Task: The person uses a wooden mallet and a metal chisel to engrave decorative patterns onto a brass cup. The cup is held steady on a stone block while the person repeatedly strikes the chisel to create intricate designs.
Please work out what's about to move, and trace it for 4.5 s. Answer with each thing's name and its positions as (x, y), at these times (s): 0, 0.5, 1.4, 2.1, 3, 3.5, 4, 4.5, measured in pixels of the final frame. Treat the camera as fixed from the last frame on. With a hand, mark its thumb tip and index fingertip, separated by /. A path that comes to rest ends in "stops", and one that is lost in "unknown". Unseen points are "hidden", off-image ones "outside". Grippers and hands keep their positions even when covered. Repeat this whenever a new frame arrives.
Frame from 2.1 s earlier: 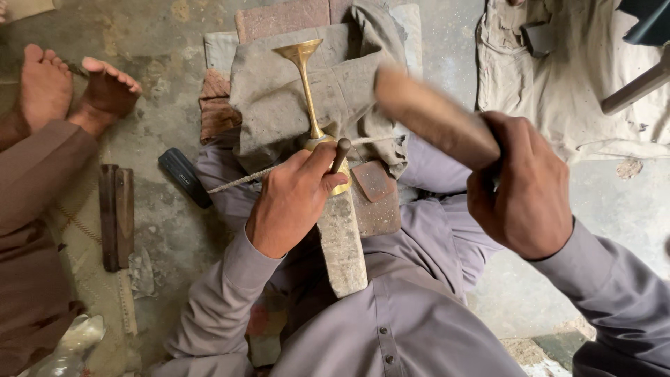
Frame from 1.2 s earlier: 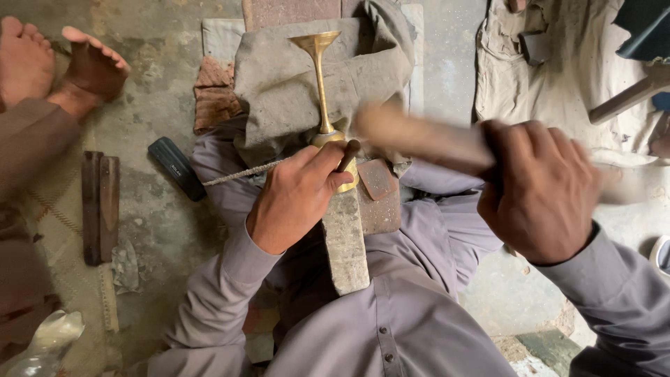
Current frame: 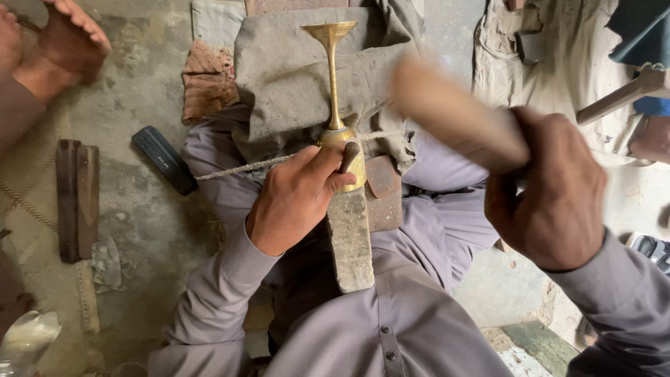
wooden mallet stick: (492, 141) (496, 151) (490, 139) (479, 146) (326, 42) (351, 31) (353, 99) (391, 156)
metal chisel: (349, 157) (346, 168) (346, 161) hidden (288, 141) (282, 144) (304, 161) (305, 159)
brass stemmed cup: (337, 134) (337, 134) (337, 134) (337, 134) (341, 143) (346, 130) (349, 148) (335, 135)
left hand: (358, 180)/(344, 148) (360, 181)/(346, 150) (353, 178)/(343, 149) (348, 177)/(344, 149) (302, 152)/(289, 141) (299, 156)/(285, 144) (312, 167)/(318, 153) (357, 187)/(304, 136)
right hand: (504, 161)/(505, 122) (511, 160)/(511, 113) (511, 153)/(509, 117) (508, 145)/(502, 99) (321, 38)/(326, 17) (359, 46)/outside (392, 128)/(390, 82) (376, 205)/(372, 179)

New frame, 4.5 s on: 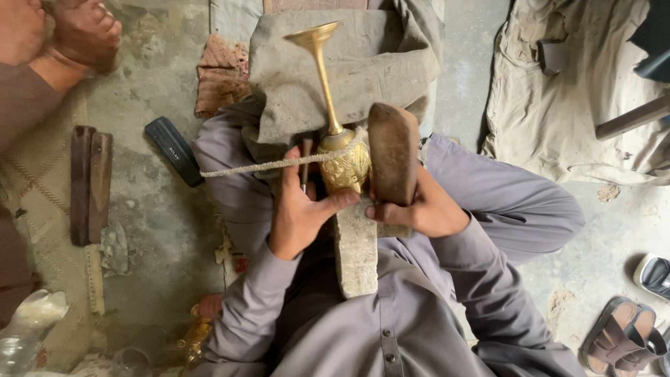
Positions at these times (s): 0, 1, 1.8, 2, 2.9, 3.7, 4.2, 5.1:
wooden mallet stick: (394, 168) (473, 162) (446, 213) (451, 208) (451, 208) (451, 208) (434, 206) (572, 149)
metal chisel: (306, 162) (295, 206) (330, 28) (266, 32) (343, 27) (333, 58) (275, 175) (369, 156)
brass stemmed cup: (338, 140) (343, 137) (333, 133) (335, 133) (343, 136) (359, 135) stops
left hand: (356, 196)/(307, 138) (299, 215)/(297, 201) (340, 11)/(328, 12) (283, 29)/(293, 32) (351, 11)/(303, 1) (343, 39)/(338, 19) (302, 182)/(286, 170) (390, 178)/(364, 151)
right hand: (373, 215)/(373, 188) (433, 188)/(439, 185) (432, 205)/(454, 186) (361, 202)/(400, 149) (338, 192)/(378, 150) (351, 206)/(392, 147) (414, 226)/(447, 200) (509, 199)/(541, 158)

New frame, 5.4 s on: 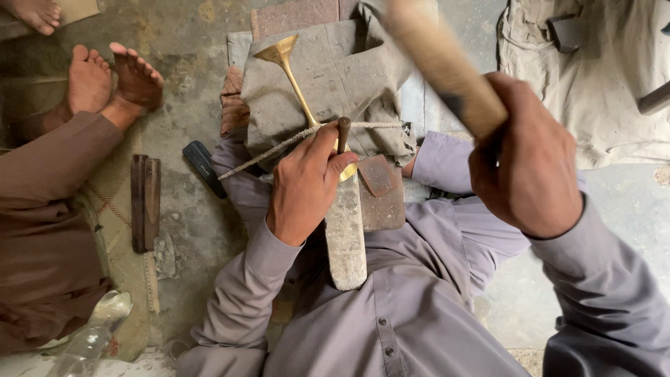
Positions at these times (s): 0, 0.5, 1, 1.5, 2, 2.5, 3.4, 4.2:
wooden mallet stick: (471, 103) (483, 126) (461, 115) (473, 131) (460, 109) (471, 132) (457, 129) (457, 132)
metal chisel: (342, 136) (340, 141) (340, 139) (339, 144) (336, 143) (338, 150) (337, 147) (335, 157)
left hand: (355, 155)/(340, 126) (352, 154)/(337, 129) (352, 155)/(336, 135) (351, 158)/(334, 139) (349, 158)/(333, 139) (347, 160)/(333, 140) (346, 161)/(335, 142) (345, 164)/(334, 150)
right hand: (491, 135)/(494, 87) (487, 120)/(479, 101) (487, 131)/(476, 96) (485, 132)/(476, 108) (484, 130)/(475, 84) (491, 128)/(482, 102) (482, 138)/(479, 103) (495, 131)/(477, 92)

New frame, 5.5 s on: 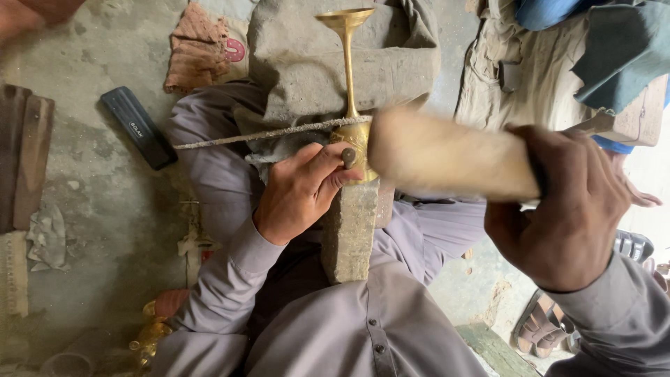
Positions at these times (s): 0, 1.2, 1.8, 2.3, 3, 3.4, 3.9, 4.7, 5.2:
wooden mallet stick: (497, 165) (421, 9) (481, 98) (516, 138) (537, 142) (528, 141) (502, 169) (514, 168) (536, 165)
metal chisel: (348, 158) (304, 149) (387, 134) (420, 136) (425, 138) stops
brass stemmed cup: (353, 123) (357, 119) (371, 114) stops
left hand: (358, 174)/(354, 152) (323, 165)/(309, 157) (396, 158)/(380, 138) (413, 162)/(411, 133) (416, 162)/(411, 136) (417, 164)/(414, 137) (417, 164)/(413, 137) (416, 170)/(412, 141) (418, 169)/(414, 143)
right hand: (505, 159)/(513, 139) (372, 41)/outside (441, 141)/(473, 103) (487, 185)/(507, 152) (515, 184)/(520, 152) (510, 185)/(516, 152) (512, 188)/(520, 156) (520, 186)/(529, 158) (527, 185)/(537, 160)

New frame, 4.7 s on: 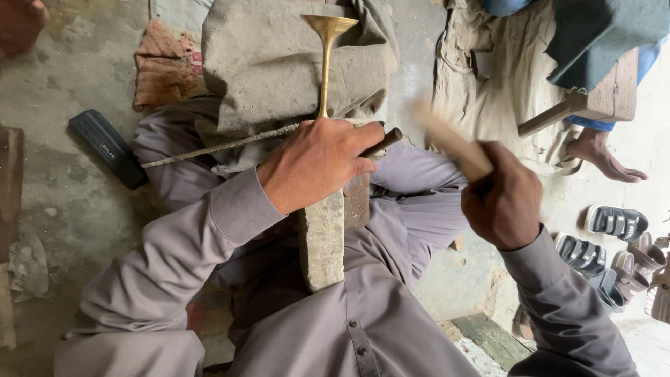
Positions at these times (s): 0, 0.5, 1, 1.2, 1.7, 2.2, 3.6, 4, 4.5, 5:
wooden mallet stick: (469, 159) (488, 155) (486, 158) (475, 164) (477, 163) (501, 142) (477, 152) (466, 156) (465, 155) (468, 150)
metal chisel: (382, 143) (381, 142) (379, 149) (378, 153) (372, 149) (371, 152) (354, 156) (349, 155) (340, 164) (335, 164)
left hand: (375, 169)/(368, 141) (377, 168)/(371, 143) (379, 173)/(364, 150) (376, 176)/(365, 149) (371, 175)/(360, 149) (369, 177)/(358, 153) (356, 176)/(357, 147) (351, 175)/(350, 152) (343, 184)/(344, 164) (338, 186)/(333, 161)
right hand: (477, 177)/(481, 149) (482, 175)/(489, 150) (490, 170)/(500, 148) (484, 175)/(491, 148) (481, 175)/(487, 150) (488, 172)/(494, 151) (490, 157)/(496, 138) (489, 160)/(493, 134) (477, 161)/(487, 131) (477, 161)/(482, 127)

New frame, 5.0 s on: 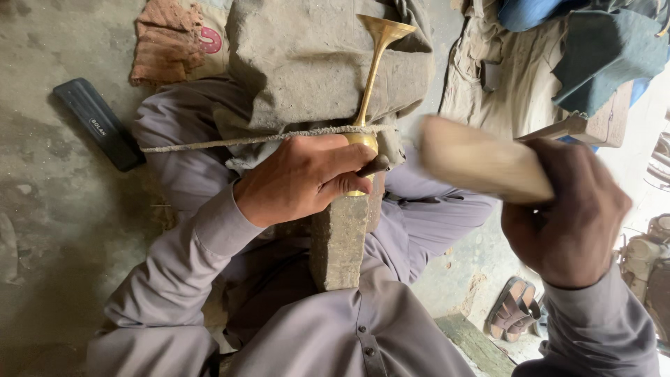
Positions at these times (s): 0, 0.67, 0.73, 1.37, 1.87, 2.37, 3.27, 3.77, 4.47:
wooden mallet stick: (513, 171) (493, 159) (484, 147) (347, 7) (472, 78) (448, 204) (485, 166) (482, 167) (510, 157)
metal chisel: (374, 167) (372, 169) (359, 169) (298, 136) (280, 141) (356, 140) (404, 143) (410, 144) (410, 146)
left hand: (374, 190)/(372, 162) (369, 190)/(368, 168) (365, 186)/(361, 169) (312, 150)/(299, 140) (305, 154)/(292, 138) (372, 162)/(368, 124) (399, 164)/(397, 137) (403, 167)/(405, 138) (403, 171)/(401, 144)
right hand: (520, 183)/(534, 150) (497, 153)/(503, 135) (490, 138)/(493, 118) (381, 41)/(386, 10) (433, 119)/(459, 68) (422, 219)/(435, 207) (485, 185)/(498, 148) (484, 190)/(492, 161) (479, 193)/(496, 161)

